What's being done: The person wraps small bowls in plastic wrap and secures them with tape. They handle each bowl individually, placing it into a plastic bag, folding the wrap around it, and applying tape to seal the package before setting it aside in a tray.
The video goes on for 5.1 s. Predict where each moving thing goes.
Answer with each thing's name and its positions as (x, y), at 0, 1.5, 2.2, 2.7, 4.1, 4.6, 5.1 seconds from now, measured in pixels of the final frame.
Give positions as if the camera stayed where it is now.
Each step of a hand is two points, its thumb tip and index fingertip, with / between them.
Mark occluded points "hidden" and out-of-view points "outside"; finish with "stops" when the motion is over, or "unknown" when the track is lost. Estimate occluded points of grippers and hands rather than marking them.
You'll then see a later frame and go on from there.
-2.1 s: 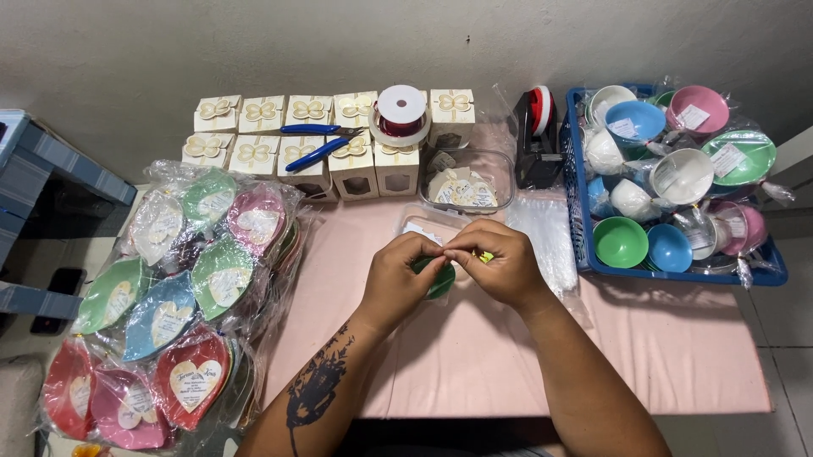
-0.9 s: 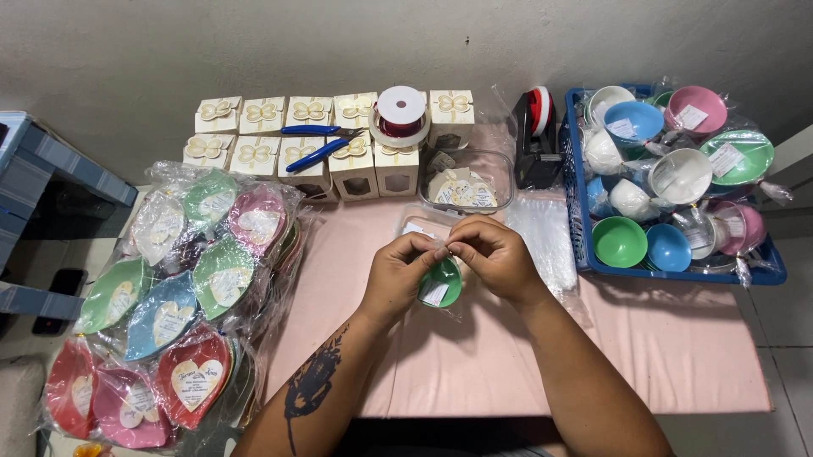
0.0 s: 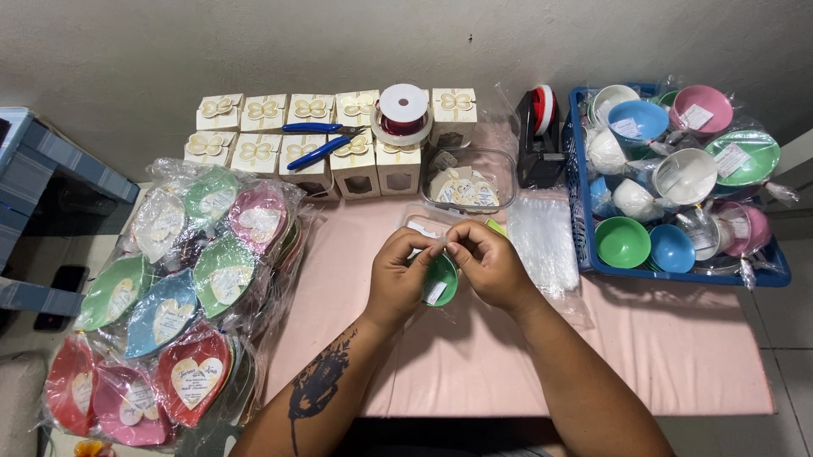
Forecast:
green bowl wrapped in plastic: (437, 281) hidden (437, 259) (435, 258) (435, 274) (437, 277) (462, 233)
left hand: (439, 245)/(440, 245) (440, 242)/(439, 244) (440, 241)/(442, 241) (439, 239)/(439, 240) (438, 245)/(438, 240) (432, 242)/(436, 238) (403, 236)/(415, 215)
right hand: (449, 241)/(448, 247) (444, 246)/(445, 242) (449, 239)/(450, 241) (447, 242)/(448, 242) (459, 233)/(455, 235) (451, 242)/(450, 241) (495, 207)/(495, 216)

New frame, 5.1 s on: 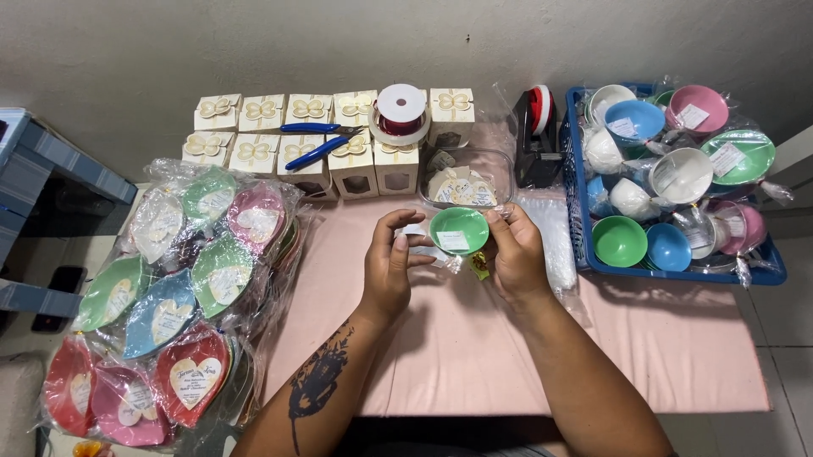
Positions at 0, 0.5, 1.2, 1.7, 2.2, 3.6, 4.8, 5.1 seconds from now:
green bowl wrapped in plastic: (459, 231) (448, 241) (473, 224) (740, 237) (792, 225) (768, 223) stops
clear plastic bag: hidden hidden hidden hidden hidden (544, 249) (524, 262) (440, 249)
left hand: (400, 235)/(412, 214) (415, 245)/(410, 215) (415, 256)/(416, 224) (414, 252)/(422, 233) (418, 250)/(426, 235) (437, 262)/(449, 253) (439, 283)/(451, 244) (451, 269)/(415, 206)
right hand: (492, 205)/(492, 214) (486, 216)/(489, 226) (521, 217)/(513, 208) (792, 273)/(796, 268) outside (565, 313)/(555, 306) (574, 240)/(573, 237) (485, 220)/(481, 222)

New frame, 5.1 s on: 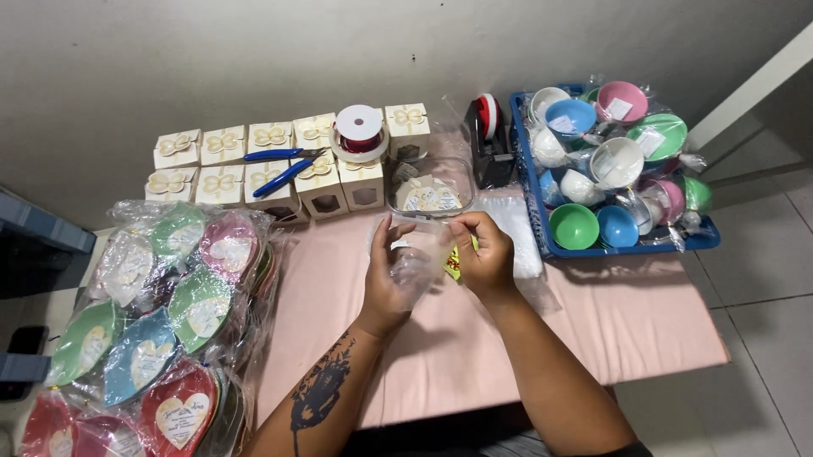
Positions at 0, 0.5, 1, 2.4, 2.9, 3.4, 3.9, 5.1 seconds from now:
small green bowl: (573, 227) (573, 227) (573, 227) (573, 227) (575, 226) (466, 244) (401, 236) (352, 227)
clear plastic bag: (414, 254) (415, 243) (392, 237) (413, 250) (412, 251) (393, 239) (407, 243) (361, 216)
left hand: (427, 271)/(386, 216) (405, 245)/(409, 259) (385, 239)/(401, 253) (387, 239)/(411, 232) (386, 246)/(406, 242) (366, 238)/(384, 224) (384, 239)/(375, 215) (350, 221)/(341, 213)
right hand: (452, 221)/(450, 224) (462, 223)/(456, 213) (464, 257)/(462, 220) (580, 216)/(580, 210) (597, 222)/(602, 221) (495, 232)/(497, 237) (433, 225)/(421, 222) (414, 257)/(415, 247)

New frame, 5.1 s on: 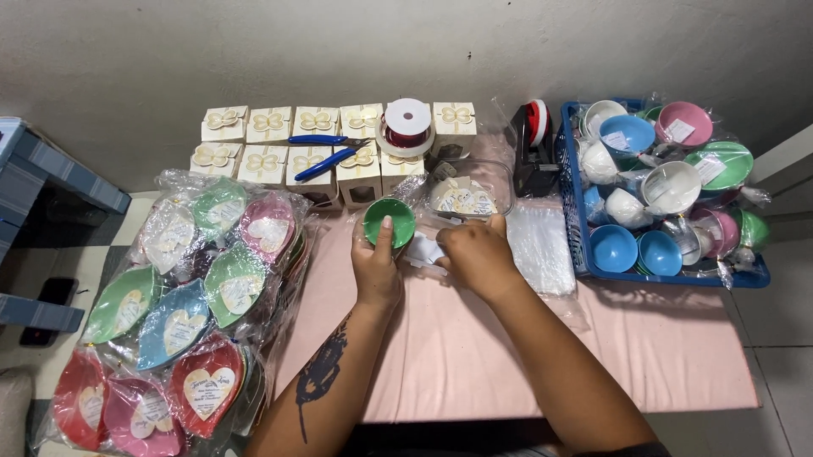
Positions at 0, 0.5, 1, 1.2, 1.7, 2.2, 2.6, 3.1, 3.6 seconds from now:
small green bowl: (389, 223) (398, 226) (425, 241) (428, 242) (435, 250) (433, 246) (439, 252) (446, 248) (446, 247)
clear plastic bag: (398, 213) (410, 216) (438, 241) (441, 244) (442, 250) (440, 245) (443, 249) (449, 246) (449, 245)
small white paper label: hidden (452, 248) (484, 220) (480, 233) (467, 242) (441, 252) (442, 251) stops
left hand: (386, 218)/(378, 208) (393, 222)/(386, 212) (425, 234)/(421, 217) (430, 239)/(424, 219) (446, 247)/(435, 225) (432, 240)/(427, 231) (435, 244)/(432, 229) (442, 251)/(428, 217) (438, 252)/(413, 208)
right hand: (444, 260)/(446, 250) (449, 252)/(447, 247) (497, 222)/(493, 210) (486, 232)/(491, 220) (478, 243)/(481, 228) (478, 251)/(467, 240) (468, 241)/(467, 237) (476, 234)/(473, 235) (475, 235)/(472, 233)

